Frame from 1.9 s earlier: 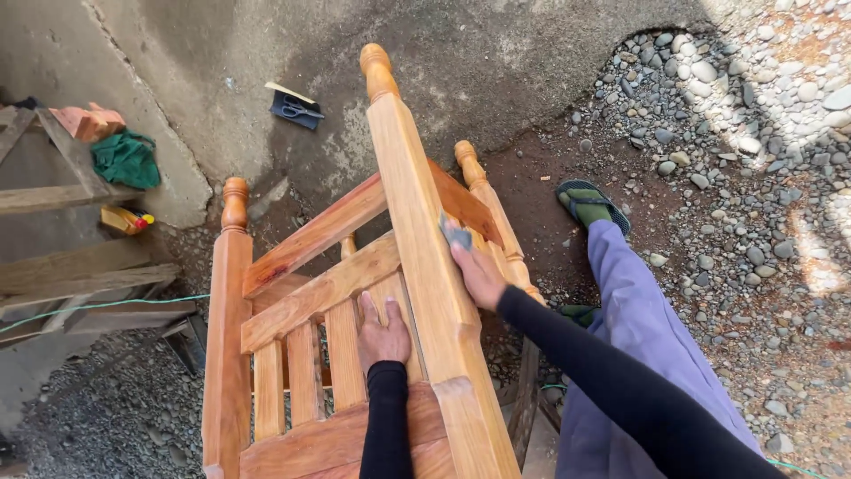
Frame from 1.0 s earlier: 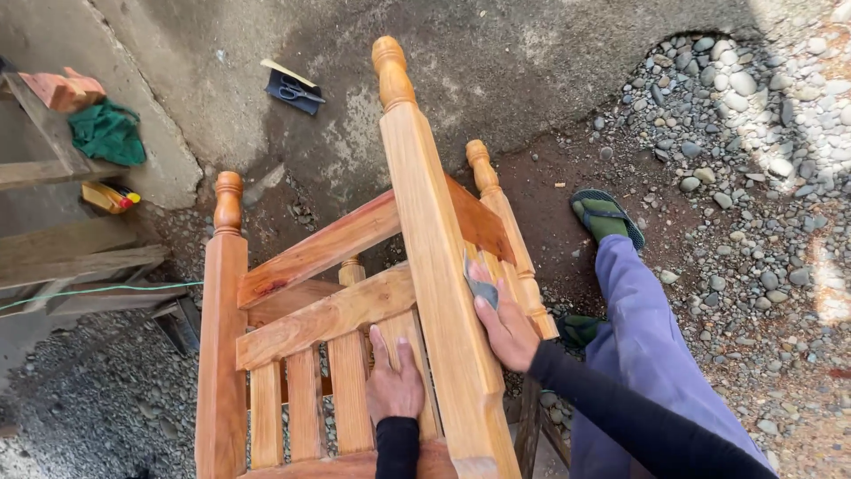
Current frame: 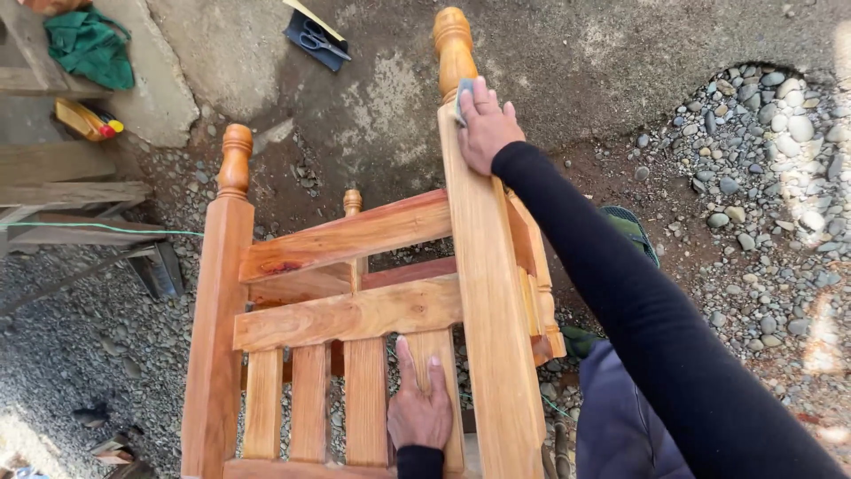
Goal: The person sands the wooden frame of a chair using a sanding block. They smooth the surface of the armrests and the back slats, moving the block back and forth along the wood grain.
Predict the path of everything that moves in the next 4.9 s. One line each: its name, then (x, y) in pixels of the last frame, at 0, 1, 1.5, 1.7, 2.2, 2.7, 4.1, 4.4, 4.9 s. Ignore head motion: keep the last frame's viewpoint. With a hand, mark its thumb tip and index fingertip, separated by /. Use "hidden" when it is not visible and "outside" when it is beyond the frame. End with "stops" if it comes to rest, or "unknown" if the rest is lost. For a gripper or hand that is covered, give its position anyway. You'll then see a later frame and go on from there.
gray folded sandpaper: (465, 101) outside outside outside (491, 453) (480, 409) (472, 308) (485, 366) (466, 326)
left hand: (435, 360)/(397, 337) outside/(409, 465) outside outside (514, 461)/(456, 428) (485, 419)/(464, 387) (482, 323)/(470, 314) (488, 378)/(473, 349) (474, 335)/(450, 311)
right hand: (464, 134)/(466, 94) outside outside/(433, 447) (454, 370)/(442, 347) (448, 252)/(444, 240) (500, 274)/(497, 265) (501, 267)/(497, 261) (501, 264)/(499, 256) (498, 227)/(508, 232)

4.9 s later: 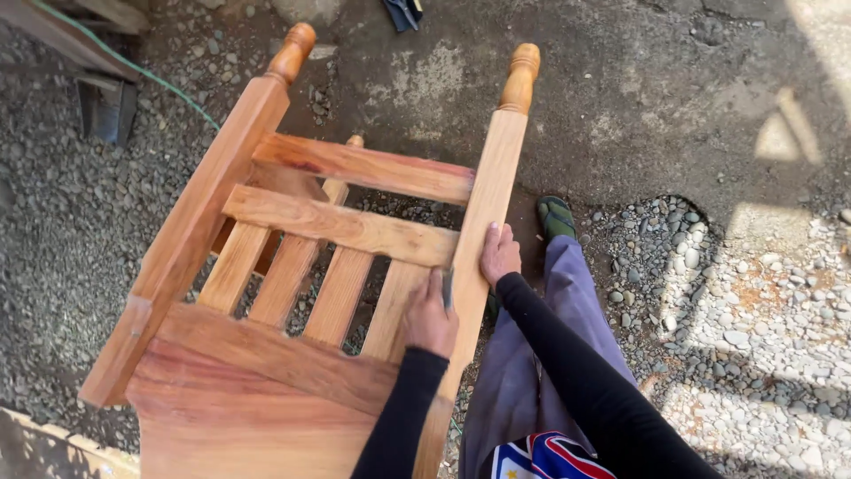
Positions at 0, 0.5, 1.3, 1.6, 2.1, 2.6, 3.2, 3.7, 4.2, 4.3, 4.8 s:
gray folded sandpaper: (445, 287) (494, 172) (509, 148) (480, 276) (457, 365) (450, 440) outside outside outside (429, 463) (450, 418)
left hand: (450, 297)/(437, 271) (500, 183)/(488, 177) (509, 156)/(495, 137) (478, 295)/(458, 260) (464, 386)/(433, 357) (454, 460)/(427, 421) outside outside (434, 476)/outside (445, 436)/(409, 450) (477, 410)/(433, 419)
right hand: (495, 224)/(496, 233) (509, 217)/(512, 210) (510, 220)/(510, 208) (504, 211)/(501, 211) (462, 265)/(510, 231) (448, 278)/(493, 228) (450, 267)/(493, 218) (453, 264)/(492, 212) (456, 271)/(452, 255) (451, 285)/(442, 273) (435, 339)/(433, 321)

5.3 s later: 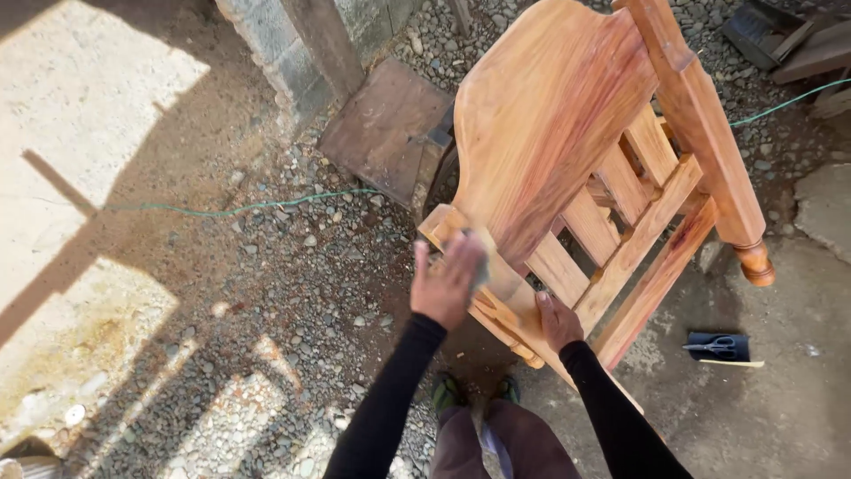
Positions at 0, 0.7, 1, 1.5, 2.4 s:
gray folded sandpaper: (469, 261) (505, 274) (561, 327) (502, 314) (452, 263)
left hand: (467, 277)/(478, 244) (528, 293)/(517, 256) (569, 343)/(558, 312) (507, 306)/(486, 295) (468, 268)/(434, 249)
right hand: (541, 296)/(537, 295) (554, 283)/(548, 288) (559, 288)/(550, 293) (562, 297)/(561, 313) (563, 307)/(555, 311)

